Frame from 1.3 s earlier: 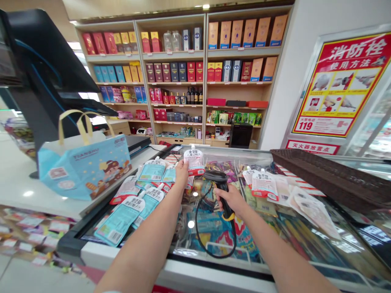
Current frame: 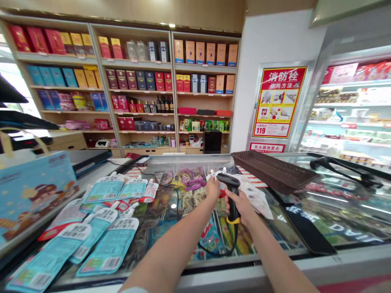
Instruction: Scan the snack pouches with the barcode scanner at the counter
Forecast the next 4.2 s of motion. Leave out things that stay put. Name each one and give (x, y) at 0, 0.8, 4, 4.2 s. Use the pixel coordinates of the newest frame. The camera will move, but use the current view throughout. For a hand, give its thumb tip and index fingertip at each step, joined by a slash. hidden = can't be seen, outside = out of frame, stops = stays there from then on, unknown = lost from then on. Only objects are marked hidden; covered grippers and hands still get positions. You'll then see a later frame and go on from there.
black and yellow barcode scanner: (232, 194) (209, 192) (229, 194) (224, 194)
red and white snack pouch: (221, 186) (236, 210) stops
blue snack pouch: (133, 190) (133, 190) hidden (215, 187)
left hand: (217, 180)/(218, 179) (180, 179)/(177, 173) unknown
right hand: (223, 189)/(227, 195) (198, 188)/(203, 192) (220, 190)/(225, 197) (213, 189)/(219, 195)

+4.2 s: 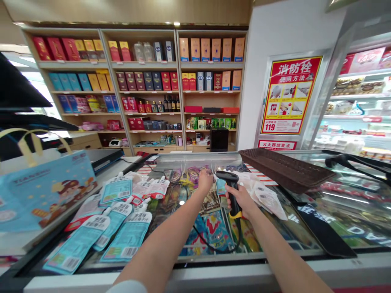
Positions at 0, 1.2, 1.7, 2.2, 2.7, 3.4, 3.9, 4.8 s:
black and yellow barcode scanner: (232, 190) (183, 200) (182, 202) (181, 202) (224, 192) (253, 193) (219, 191) (185, 196)
red and white snack pouch: (157, 188) (156, 179) (155, 179) (156, 178) (206, 177) (241, 184) (245, 185) (245, 185)
left hand: (212, 172)/(209, 170) (155, 176)/(156, 177) (153, 177)/(154, 178) (154, 177)/(154, 178) (202, 175)/(204, 174) (236, 177)/(235, 168) (193, 175)/(192, 169) (153, 197)/(147, 186)
right hand: (222, 186)/(227, 192) (173, 197)/(180, 203) (173, 200)/(180, 207) (171, 201)/(178, 205) (215, 188)/(221, 195) (243, 188)/(246, 193) (209, 188)/(214, 194) (176, 195)/(182, 201)

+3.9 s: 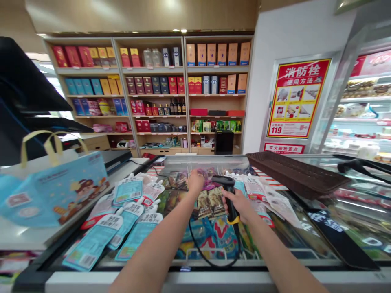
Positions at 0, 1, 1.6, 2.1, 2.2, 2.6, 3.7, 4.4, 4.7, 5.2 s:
black and yellow barcode scanner: (229, 194) (195, 197) (194, 200) (197, 196) (196, 195) (196, 197) (274, 193) (272, 196) (238, 192) (189, 194)
red and white snack pouch: (152, 192) (153, 192) (165, 181) (170, 175) (170, 175) (171, 177) hidden (263, 191) stops
blue snack pouch: (128, 190) (128, 190) (128, 190) (128, 190) (128, 190) (128, 190) (128, 190) (128, 190) (128, 190) (125, 200)
left hand: (201, 176)/(200, 171) (161, 197)/(156, 186) (166, 180)/(163, 180) (164, 173)/(166, 172) stops
right hand: (219, 190)/(224, 196) (186, 196)/(192, 203) (184, 197)/(189, 199) (187, 196)/(194, 199) (187, 197)/(194, 200) (187, 198)/(192, 201) (261, 187)/(266, 195) (261, 190)/(266, 195) (228, 188)/(233, 195) (179, 192)/(185, 197)

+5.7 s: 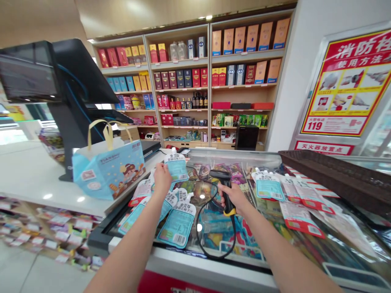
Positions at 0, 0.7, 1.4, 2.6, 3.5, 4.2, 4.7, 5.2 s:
black and yellow barcode scanner: (225, 187) (223, 191) (226, 189) (317, 198) (232, 187) (235, 190) stops
blue snack pouch: (177, 167) (195, 167) (201, 165) (316, 186) (299, 190) stops
blue snack pouch: (177, 225) (177, 225) (177, 225) (177, 225) (184, 224) (205, 166) (201, 166) (206, 167)
left hand: (165, 166)/(167, 167) (186, 167)/(186, 168) (190, 164)/(191, 165) (270, 175)/(267, 162) (180, 224)/(173, 211) (198, 164)/(198, 164) (195, 163)/(195, 163) (198, 165)/(198, 164)
right hand: (217, 185)/(221, 194) (213, 191)/(219, 196) (217, 187)/(222, 192) (303, 193)/(309, 200) (221, 184)/(227, 189) (224, 190)/(229, 191) (223, 192)/(227, 195) (222, 192)/(227, 195)

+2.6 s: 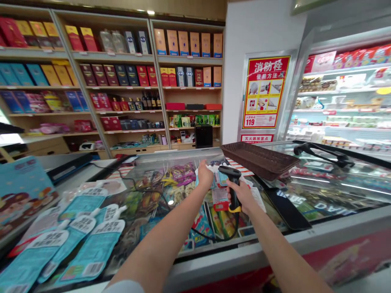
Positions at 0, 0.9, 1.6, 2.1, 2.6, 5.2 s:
black and yellow barcode scanner: (233, 183) (167, 192) (171, 194) (167, 198) (167, 196) (174, 191)
blue snack pouch: (220, 176) (182, 187) stops
blue snack pouch: (93, 253) (97, 255) (134, 177) (130, 178) (134, 177) (227, 183)
blue snack pouch: (69, 244) (69, 244) (69, 244) (69, 244) (69, 244) (149, 180)
left hand: (208, 171)/(207, 160) (107, 254)/(99, 240) (137, 174)/(138, 174) (132, 175)/(134, 174) (136, 176)/(138, 175) (140, 174)/(143, 175)
right hand: (224, 182)/(229, 186) (155, 192)/(163, 195) (158, 197)/(167, 197) (156, 200)/(164, 201) (156, 200)/(164, 202) (163, 192)/(170, 195)

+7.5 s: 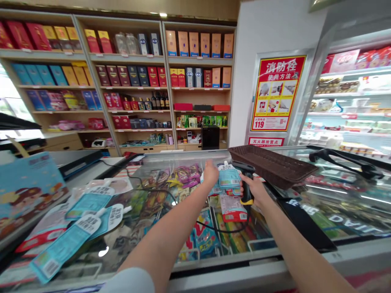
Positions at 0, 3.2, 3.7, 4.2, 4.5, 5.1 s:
black and yellow barcode scanner: (246, 181) (208, 182) (250, 181) (251, 183) (224, 181) (175, 185)
blue snack pouch: (66, 247) hidden (236, 176) (233, 178) stops
right hand: (238, 175)/(242, 181) (197, 181)/(203, 185) (240, 178)/(244, 181) (241, 179)/(245, 184) (214, 178)/(220, 181) (166, 183)/(171, 189)

